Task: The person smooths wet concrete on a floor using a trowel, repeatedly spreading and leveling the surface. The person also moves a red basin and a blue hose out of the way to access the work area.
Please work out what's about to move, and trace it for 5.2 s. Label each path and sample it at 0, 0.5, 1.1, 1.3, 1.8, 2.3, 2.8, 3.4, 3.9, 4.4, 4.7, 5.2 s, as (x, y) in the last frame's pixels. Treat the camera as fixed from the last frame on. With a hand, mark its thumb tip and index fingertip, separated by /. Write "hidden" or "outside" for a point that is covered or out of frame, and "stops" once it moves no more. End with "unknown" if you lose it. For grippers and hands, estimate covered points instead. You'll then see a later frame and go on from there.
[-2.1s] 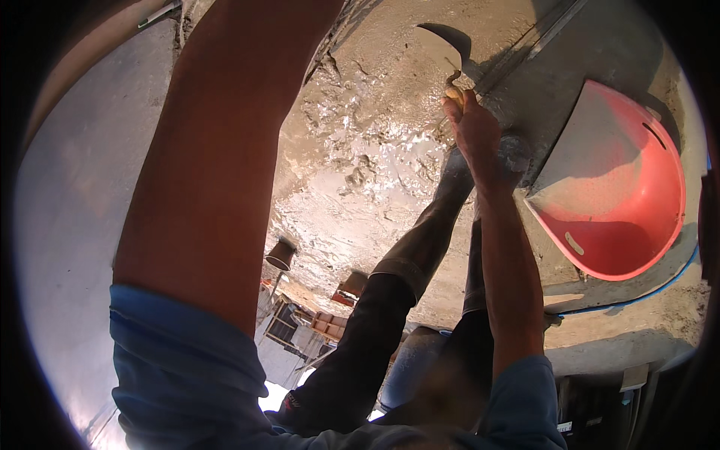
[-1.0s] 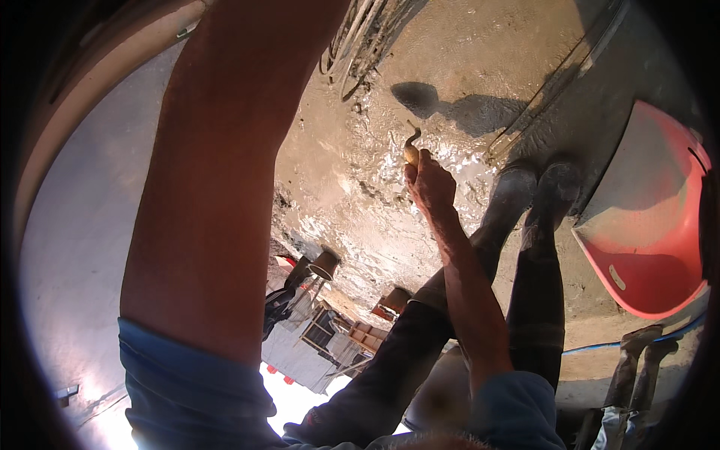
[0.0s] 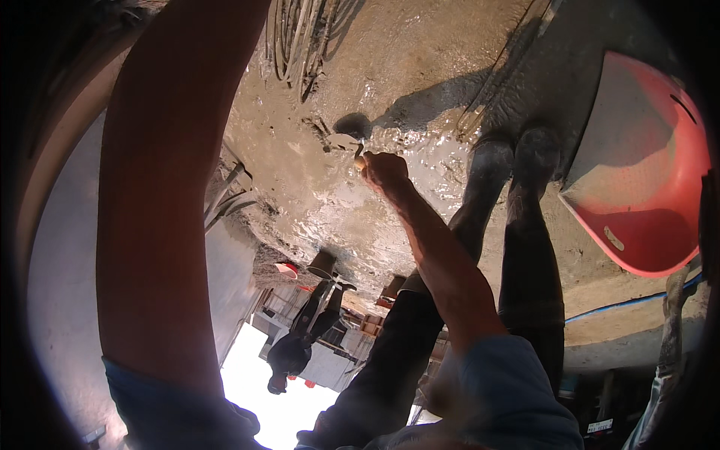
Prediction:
pointed trowel with wooden handle: (352, 148) (494, 48) (590, 80) (576, 59) (465, 155) (496, 137) (427, 166) (466, 169) (435, 200) (527, 181) (421, 220) (440, 169)
bundle of looped steel rods: (299, 39) outside outside stops
left hand: outside outside (422, 42)/(405, 29) (410, 145)/(399, 135) (422, 251)/(417, 244) (444, 299)/(442, 292) (421, 298)/(426, 292) (426, 302)/(435, 293) (446, 309)/(446, 301) (455, 311)/(450, 301) (430, 306)/(433, 298) (425, 308)/(427, 302)
right hand: (365, 168)/(369, 155) (499, 102)/(509, 91) (585, 108)/(594, 113) (565, 89)/(576, 86) (477, 182)/(487, 169) (488, 170)/(502, 169) (434, 197)/(449, 190) (478, 201)/(491, 191) (453, 217)/(465, 209) (514, 199)/(524, 199) (436, 240)/(446, 233) (443, 196)/(459, 186)

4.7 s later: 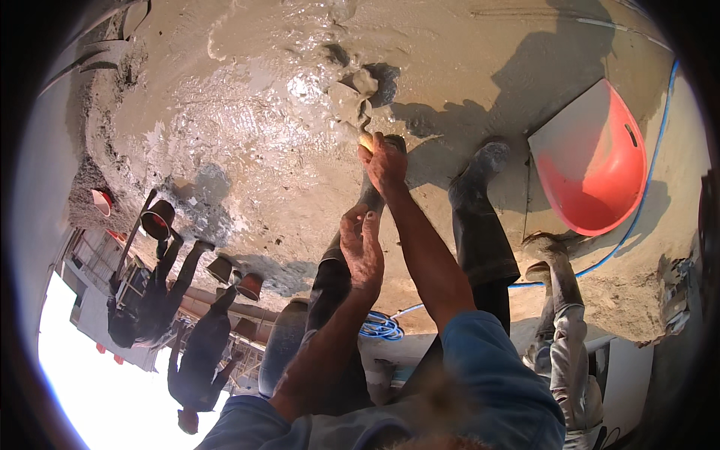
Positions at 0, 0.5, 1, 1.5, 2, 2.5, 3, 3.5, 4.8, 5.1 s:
pointed trowel with wooden handle: (356, 115) (419, 66) (393, 107) (363, 117) (322, 119) (383, 56) (435, 66) outside (627, 34) (642, 53)
left hand: (372, 217)/(369, 211) (364, 219)/(361, 213) (334, 220)/(342, 215) (333, 227)/(341, 221) (321, 219)/(332, 213) (318, 205)/(330, 196) (245, 215)/(247, 211) (345, 54)/(340, 67) outside outside
right hand: (365, 146)/(381, 141) (404, 94)/(422, 95) (388, 144)/(400, 143) (369, 152)/(381, 149) (333, 148)/(343, 141) (377, 94)/(386, 91) (416, 124)/(443, 114) (503, 5)/(519, 7) (617, 34)/(614, 44) (636, 51)/(631, 59)

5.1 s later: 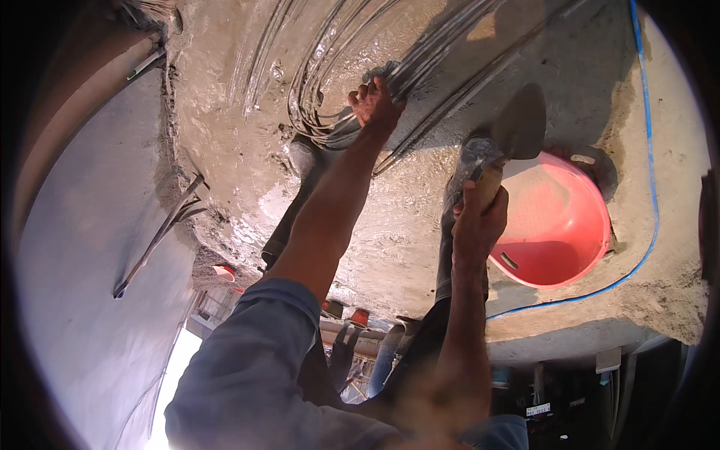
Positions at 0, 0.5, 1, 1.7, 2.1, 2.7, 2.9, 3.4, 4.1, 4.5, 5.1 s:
pointed trowel with wooden handle: (513, 139) (527, 137) (523, 139) (557, 154) (556, 147) (485, 104) (419, 105) (377, 152) outside outside (295, 110)
bundle of looped steel rods: (433, 47) (430, 50) (415, 72) (423, 65) (484, 85) (483, 102) (514, 56) stops
left hand: (405, 105)/(375, 78) (408, 104)/(388, 85) (410, 97)/(397, 81) (378, 158)/(368, 141) (462, 184)/(454, 175) (480, 194)/(468, 171) (468, 219)/(462, 189) (309, 205)/(303, 194) (296, 188)/(288, 170) (306, 190)/(300, 172) (267, 189)/(258, 175)
right hand: (472, 181)/(478, 183) (483, 181)/(486, 182) (480, 173)/(482, 180) (514, 179)/(512, 186) (516, 179)/(516, 183) (453, 164)/(470, 159) (407, 173)/(429, 159) (353, 174)/(367, 167) outside outside (295, 144)/(304, 134)

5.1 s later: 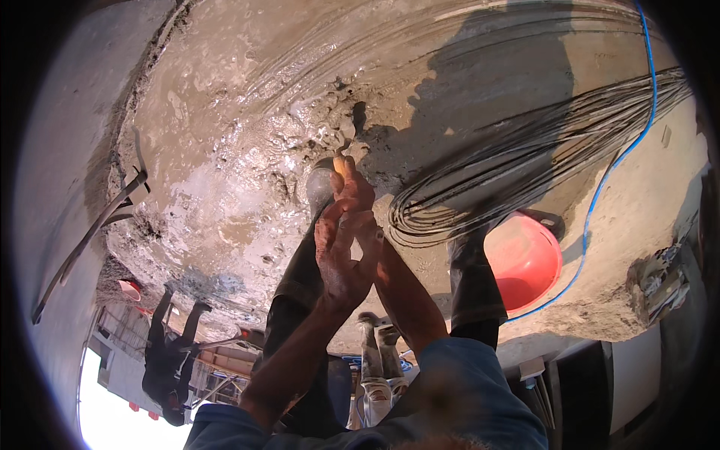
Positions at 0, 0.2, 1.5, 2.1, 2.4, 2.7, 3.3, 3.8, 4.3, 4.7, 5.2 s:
pointed trowel with wooden handle: (344, 133) (299, 156) (344, 146) (354, 150) (263, 181) (334, 124) (297, 131) (331, 176) (276, 204) (319, 155) (270, 149)
left hand: (373, 233)/(366, 215) (355, 230)/(345, 212) (313, 274)/(303, 260) (280, 280)/(278, 268) (258, 281)/(255, 269) (265, 285)/(264, 271) (265, 283)/(263, 272) (263, 285)/(270, 271) (270, 295)/(274, 281) (265, 293)/(266, 281) (263, 294)/(263, 281)
right hand: (337, 172)/(344, 163) (330, 189)/(337, 171) (330, 181)/(342, 178) (346, 157)/(352, 164) (276, 204)/(287, 194) (318, 146)/(326, 151) (286, 155)/(296, 156) (328, 208)/(341, 206) (287, 231)/(296, 220) (315, 181)/(323, 186) (276, 180)/(290, 171)

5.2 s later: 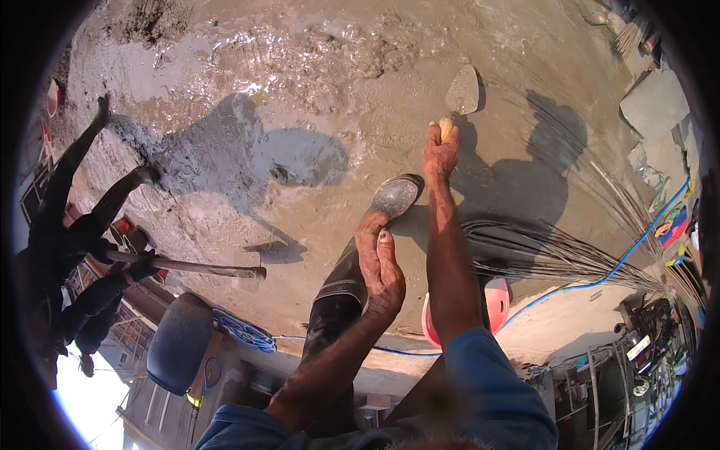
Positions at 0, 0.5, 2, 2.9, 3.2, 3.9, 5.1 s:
pointed trowel with wooden handle: (459, 101) (373, 98) (534, 315) (568, 313) (598, 294) (618, 265) (626, 215)
left hand: (383, 236)/(384, 218) (378, 233)/(382, 218) (334, 335)/(315, 325) (570, 266)/(568, 254) (615, 238)/(609, 226) (598, 262)/(596, 252) (583, 150)/(585, 146)
right hand: (433, 124)/(444, 131) (370, 130)/(388, 123) (519, 333)/(517, 331) (558, 329)/(555, 325) (593, 308)/(588, 307) (611, 287)/(610, 282) (617, 233)/(616, 231)

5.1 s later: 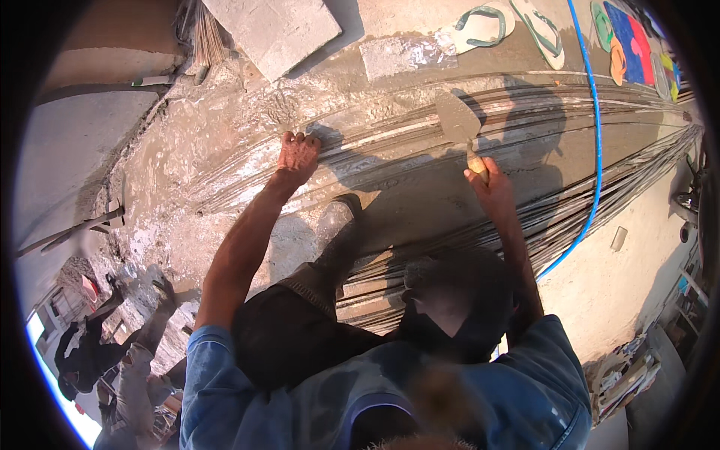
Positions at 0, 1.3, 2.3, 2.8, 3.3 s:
pointed trowel with wooden handle: (462, 130) (487, 157) (488, 146) stops
bundle of long straight steel rods: (416, 126) (439, 117) (424, 122) (416, 118) (422, 119)
left hand: (311, 156)/(314, 147) (305, 158)/(311, 140) (351, 167)/(345, 137) (349, 164)/(349, 136) (354, 157)/(349, 141)
right hand: (469, 171)/(478, 164) (480, 163)/(480, 170) (487, 156)/(488, 153) (485, 159)/(483, 161) (490, 159)/(490, 154)

